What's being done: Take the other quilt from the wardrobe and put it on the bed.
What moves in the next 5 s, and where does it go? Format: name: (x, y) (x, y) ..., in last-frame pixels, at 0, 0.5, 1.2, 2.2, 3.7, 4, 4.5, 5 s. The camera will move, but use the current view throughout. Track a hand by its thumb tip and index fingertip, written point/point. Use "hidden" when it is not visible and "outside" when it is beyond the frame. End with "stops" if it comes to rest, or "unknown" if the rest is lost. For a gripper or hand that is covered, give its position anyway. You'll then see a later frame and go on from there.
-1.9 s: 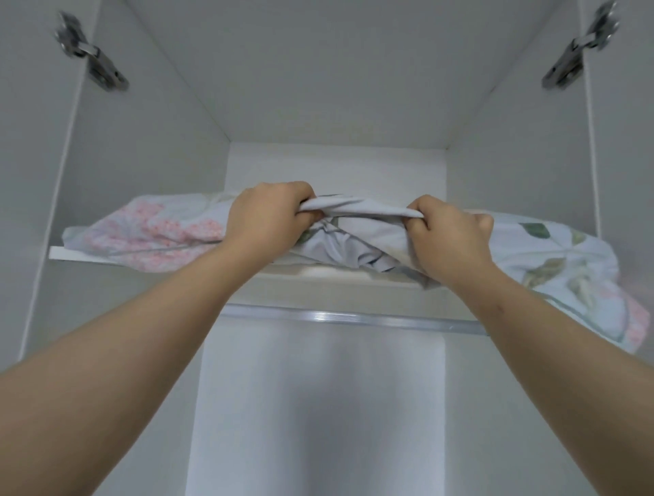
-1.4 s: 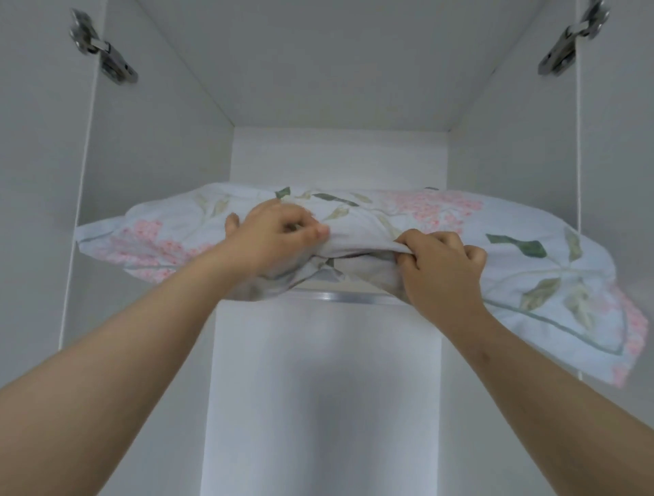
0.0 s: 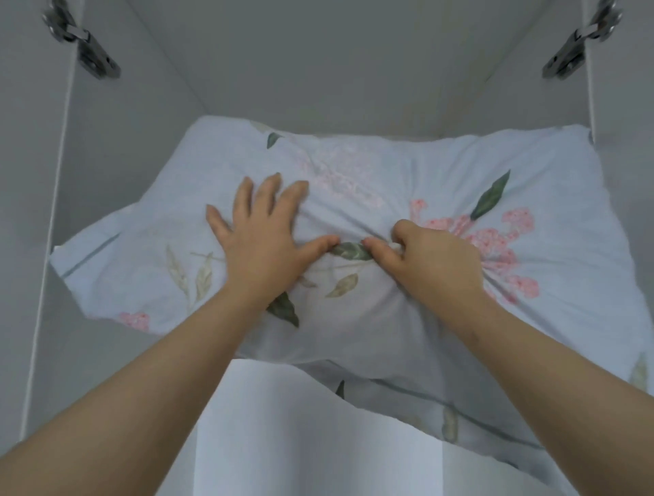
floral pillow: (356, 261) (335, 280) (334, 485) outside hidden outside outside outside
white wardrobe door with black knob: (26, 194) (26, 194) (26, 194) (26, 194) outside outside (145, 456) (153, 427)
left hand: (333, 232)/(303, 185) (301, 252)/(286, 226) (306, 404)/(319, 367) outside unknown
right hand: (364, 236)/(399, 245) (315, 265)/(355, 237) (354, 434)/(380, 463) outside outside outside outside outside

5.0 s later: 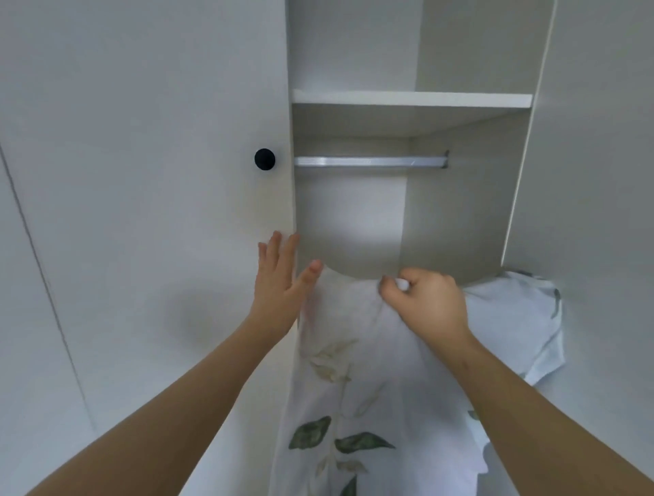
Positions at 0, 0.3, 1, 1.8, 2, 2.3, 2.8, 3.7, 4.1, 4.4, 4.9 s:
floral pillow: (409, 384) (381, 414) outside outside outside outside (270, 488) outside outside outside outside
white wardrobe door with black knob: (169, 235) (287, 378) (287, 378) (287, 378) (287, 378) (287, 378) (287, 378) (287, 378) hidden hidden hidden
white wardrobe door with black knob: (593, 235) (593, 235) (593, 235) outside outside (537, 269) (386, 242) (372, 281) (372, 281) (372, 281) hidden
left hand: (323, 258)/(298, 230) (375, 364)/(378, 292) outside outside outside outside/(435, 431) (317, 401)/(279, 388) outside/(546, 475) outside outside outside
right hand: (386, 271)/(418, 301) (392, 262)/(391, 305) outside outside outside (584, 434)/(520, 408) (333, 342)/(312, 346) outside outside outside outside

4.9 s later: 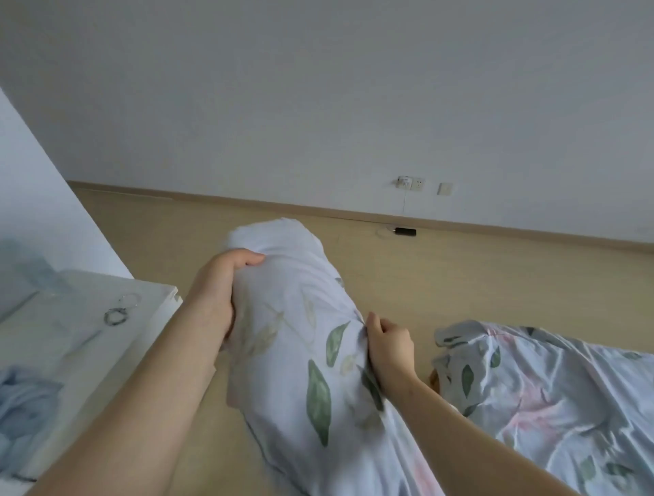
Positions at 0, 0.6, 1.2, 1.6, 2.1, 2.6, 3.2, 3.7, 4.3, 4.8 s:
floral pillow: (322, 368) (401, 238) (459, 184) (483, 167) (588, 183) outside outside outside outside outside
left hand: (266, 259)/(266, 264) (414, 219)/(407, 194) (475, 156)/(467, 161) (509, 148)/(500, 149) (608, 160)/(596, 157) outside outside outside outside outside
right hand: (374, 314)/(374, 343) (424, 188)/(432, 203) (477, 157)/(484, 169) (505, 176)/(512, 175) (622, 185)/(616, 187) outside outside outside outside outside

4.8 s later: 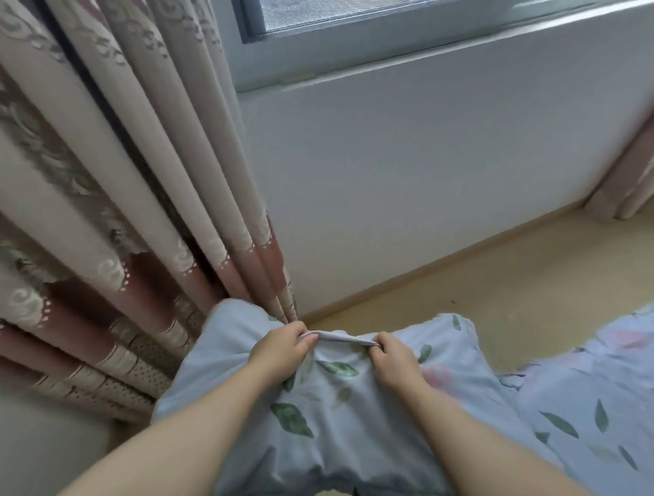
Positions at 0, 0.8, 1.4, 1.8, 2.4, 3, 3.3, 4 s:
floral pillow: (342, 404) (495, 217) (615, 179) outside outside outside outside outside
left hand: (316, 329)/(303, 345) (504, 182)/(489, 181) (629, 145)/(613, 142) outside outside outside outside outside
right hand: (374, 343)/(372, 351) (543, 206)/(540, 209) outside outside outside outside outside outside

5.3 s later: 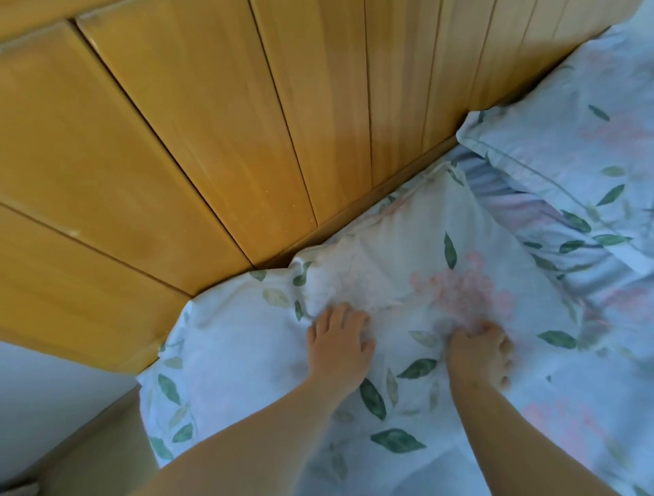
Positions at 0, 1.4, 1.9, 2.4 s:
floral pillow: (383, 343) (377, 336) (358, 350) (343, 365)
left hand: (371, 331)/(364, 310) (296, 349)/(288, 325) (248, 384)/(246, 392) (217, 438)/(207, 429)
right hand: (461, 332)/(488, 326) (402, 441)/(397, 443) (361, 471)/(346, 481) outside

